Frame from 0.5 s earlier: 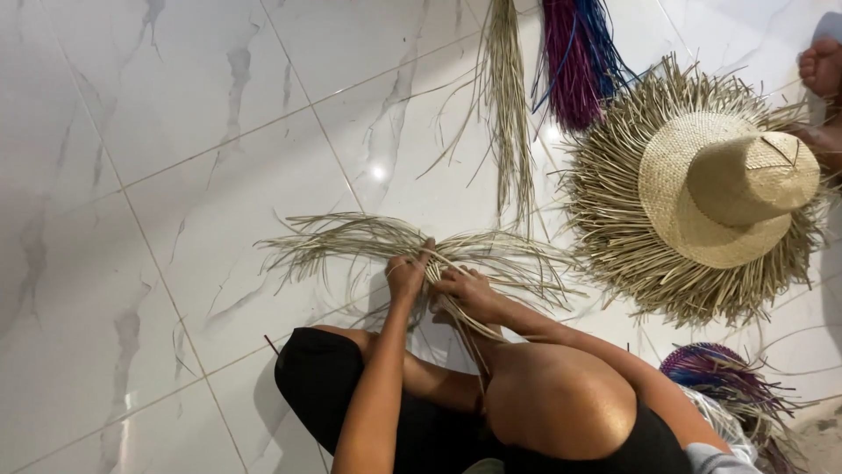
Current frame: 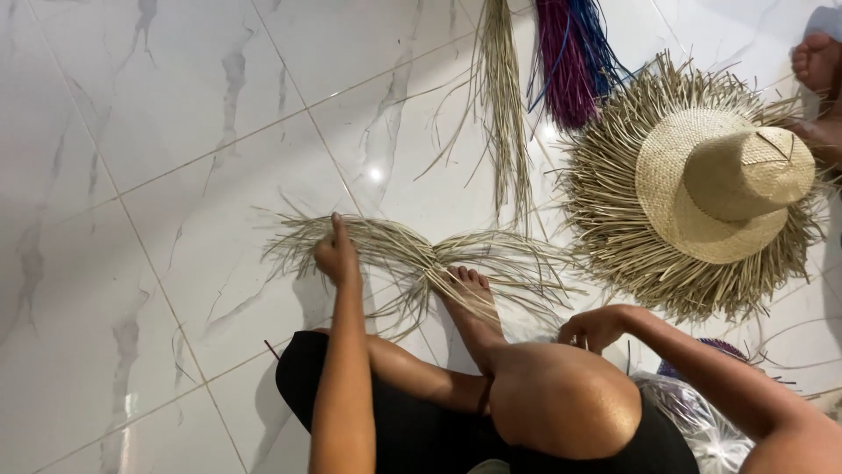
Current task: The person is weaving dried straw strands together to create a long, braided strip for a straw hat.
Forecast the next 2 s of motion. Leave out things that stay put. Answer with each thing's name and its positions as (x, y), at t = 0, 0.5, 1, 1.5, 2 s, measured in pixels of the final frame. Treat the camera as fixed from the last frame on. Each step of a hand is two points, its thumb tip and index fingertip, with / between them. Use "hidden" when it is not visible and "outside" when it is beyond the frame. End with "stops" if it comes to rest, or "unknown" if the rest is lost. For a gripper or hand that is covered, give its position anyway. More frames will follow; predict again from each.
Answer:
left hand: (339, 219)/(351, 247) (440, 268)/(424, 280) (427, 268)/(419, 274) (424, 268)/(418, 279) (417, 266)/(418, 282)
right hand: (595, 360)/(565, 356) (482, 266)/(485, 256) (436, 264)/(434, 261) (449, 256)/(448, 250) (440, 260)/(445, 256)

